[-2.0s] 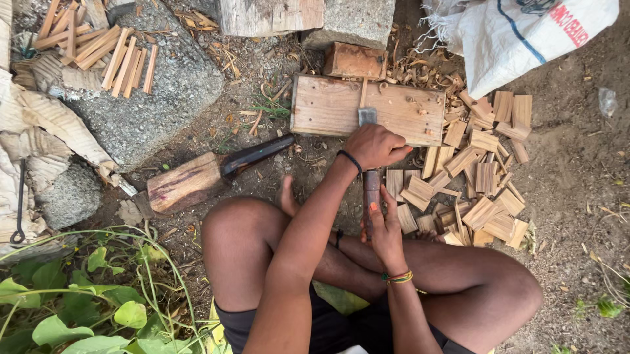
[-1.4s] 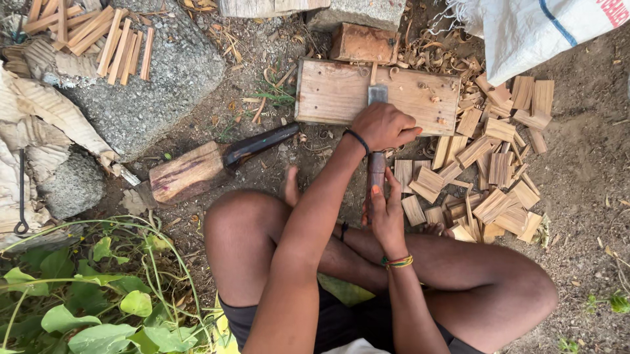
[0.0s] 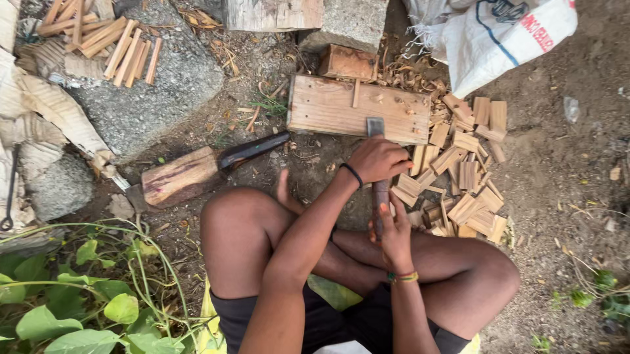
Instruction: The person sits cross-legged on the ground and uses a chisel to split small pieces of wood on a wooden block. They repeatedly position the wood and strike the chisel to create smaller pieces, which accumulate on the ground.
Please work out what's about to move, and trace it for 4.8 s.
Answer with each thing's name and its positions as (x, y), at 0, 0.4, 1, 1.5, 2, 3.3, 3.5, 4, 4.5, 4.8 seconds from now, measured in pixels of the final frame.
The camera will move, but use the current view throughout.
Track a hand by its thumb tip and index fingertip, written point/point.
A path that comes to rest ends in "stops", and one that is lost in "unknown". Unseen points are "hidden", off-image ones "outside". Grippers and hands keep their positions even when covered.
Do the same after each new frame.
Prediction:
chisel with wooden handle: (379, 178) (374, 172) (370, 170) (364, 161) (364, 152) (383, 171) (385, 169) (383, 162) (364, 160) (365, 158)
left hand: (414, 166)/(402, 162) (411, 154)/(396, 156) (408, 148)/(391, 151) (404, 144)/(387, 148) (402, 133)/(383, 137) (360, 123)/(359, 103) (359, 121)/(358, 103) (382, 119)/(379, 93) (403, 140)/(383, 146) (408, 140)/(394, 140)
right hand: (384, 204)/(388, 190) (381, 203)/(385, 187) (373, 199)/(378, 183) (364, 193)/(371, 178) (362, 179)/(368, 167) (374, 199)/(373, 199) (374, 199)/(374, 201) (382, 195)/(384, 186) (370, 187)/(369, 181) (368, 185)/(365, 183)

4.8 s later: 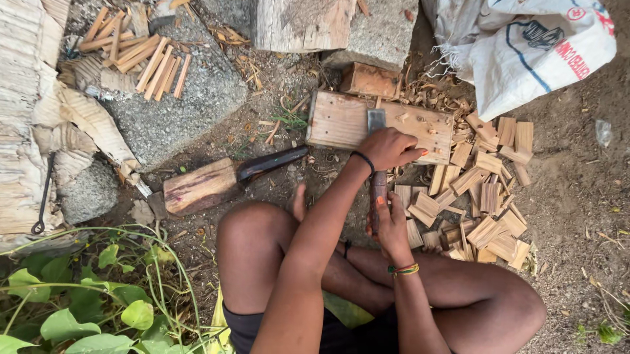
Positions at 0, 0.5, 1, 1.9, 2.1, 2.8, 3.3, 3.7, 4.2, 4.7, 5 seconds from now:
chisel with wooden handle: (378, 170) (377, 164) (375, 162) (391, 168) (388, 177) (392, 188) (395, 194) (386, 190) stops
thin wooden stick: (378, 105) (378, 105) (376, 108) (372, 114) stops
left hand: (424, 154)/(409, 152) (426, 148)/(400, 153) (419, 141)/(407, 137) (372, 135)/(368, 115) (373, 136)/(370, 115) (371, 131)/(361, 117) (423, 159)/(425, 128) (424, 173)/(403, 176) (423, 174)/(405, 175) (421, 174)/(407, 174) (421, 171)/(402, 173)
right hand: (380, 198)/(377, 196) (379, 191)/(376, 190) (373, 185)/(368, 186) (397, 196)/(381, 206) (386, 205)/(381, 213) (385, 223)/(396, 209) (390, 228)/(406, 206) (386, 226)/(399, 202) (381, 226)/(396, 203) stops

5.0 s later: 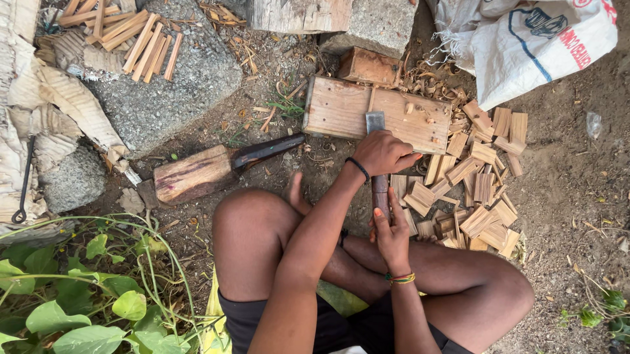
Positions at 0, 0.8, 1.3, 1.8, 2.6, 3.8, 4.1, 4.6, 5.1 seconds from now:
chisel with wooden handle: (379, 174) (378, 169) (372, 148) (384, 153) (396, 180) (384, 173) stops
left hand: (419, 156)/(399, 159) (420, 153)/(398, 154) (415, 130)/(396, 130) (425, 131)/(412, 129) (363, 111)/(356, 87) (427, 156)/(405, 155) stops
right hand: (376, 211)/(390, 189) (373, 204)/(389, 182) (365, 177)/(382, 159) (390, 181)/(393, 163) (393, 215)/(406, 194) (386, 207)/(396, 186) stops

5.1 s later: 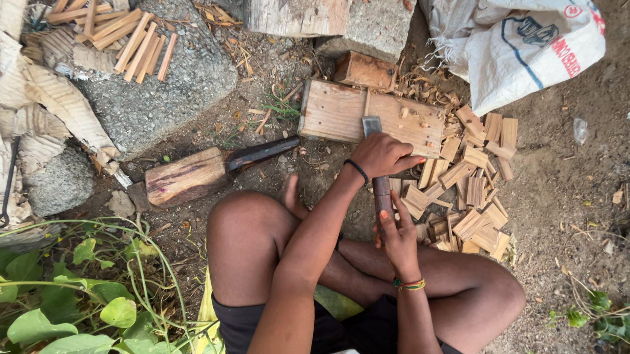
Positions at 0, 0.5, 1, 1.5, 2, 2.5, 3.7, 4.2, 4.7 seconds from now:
chisel with wooden handle: (380, 177) (379, 177) (379, 177) (379, 176) (373, 174) (375, 171) (367, 162) (366, 151) (376, 157)
left hand: (420, 160)/(399, 161) (420, 161)/(400, 161) (420, 161)/(399, 161) (420, 160)/(399, 160) (418, 160)/(394, 161) (413, 145)/(395, 150) (412, 152)/(388, 151) (413, 139)/(392, 135) (417, 137)/(400, 133)
right hand: (381, 212)/(392, 192) (382, 213)/(392, 192) (381, 213)/(392, 191) (382, 212)/(393, 192) (373, 209)/(382, 191) (380, 202)/(388, 182) (363, 195)/(378, 177) (359, 180)/(374, 163) (381, 183)/(383, 166)

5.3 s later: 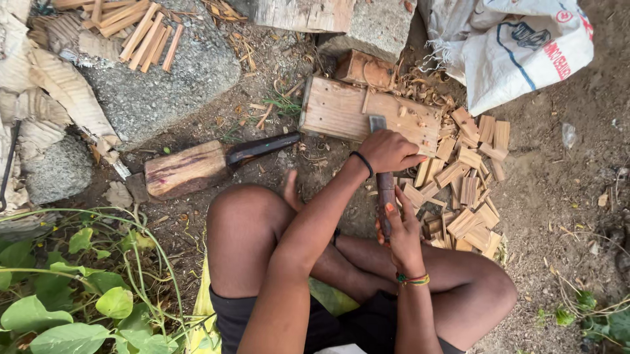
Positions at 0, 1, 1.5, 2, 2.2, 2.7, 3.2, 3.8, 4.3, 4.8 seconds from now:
chisel with wooden handle: (384, 174) (379, 168) (376, 165) (374, 154) (371, 153) (371, 150) (390, 172) (379, 184) (381, 187) (384, 186)
left hand: (424, 159)/(407, 159) (421, 157)/(395, 159) (418, 156)/(396, 152) (417, 143)/(395, 142) (415, 145)/(396, 140) (404, 131)/(397, 123) (360, 122)/(355, 97) (360, 118)/(360, 104) (363, 119)/(357, 106) (386, 128)/(375, 93)
right hand: (390, 205)/(396, 187) (383, 203)/(392, 184) (372, 197)/(386, 178) (369, 186)/(386, 168) (365, 183)/(379, 167) (370, 174)/(378, 161) (388, 203)/(393, 189) (377, 217)/(381, 204) (380, 217)/(381, 207) (383, 217)/(383, 207)

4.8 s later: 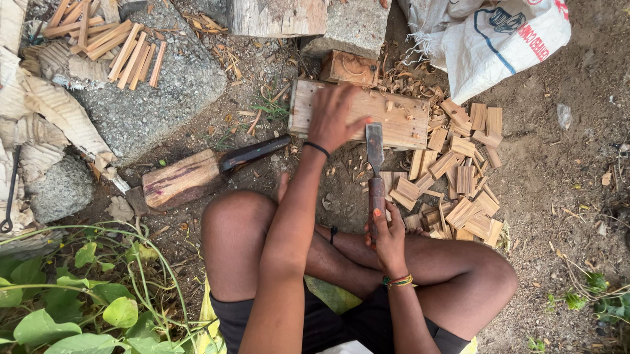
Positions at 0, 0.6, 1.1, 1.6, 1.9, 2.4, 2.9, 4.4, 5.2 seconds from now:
chisel with wooden handle: (376, 179) (367, 172) (366, 170) (365, 168) (362, 166) (355, 151) (357, 147) (391, 168) (367, 169)
left hand: (372, 122)/(358, 88) (408, 162)/(383, 156) (406, 161)/(381, 156) (402, 149)/(378, 150) (400, 148)/(374, 150) (397, 134)/(371, 135) (392, 127)/(380, 125) (365, 114)/(354, 86) (406, 150)/(387, 152)
right hand: (376, 210)/(377, 201) (374, 204)/(374, 193) (372, 203)/(373, 193) (371, 203)/(371, 191) (363, 200)/(366, 192) (352, 181)/(353, 175) (356, 172)/(352, 178) (387, 200)/(400, 185) (378, 199)/(382, 180)

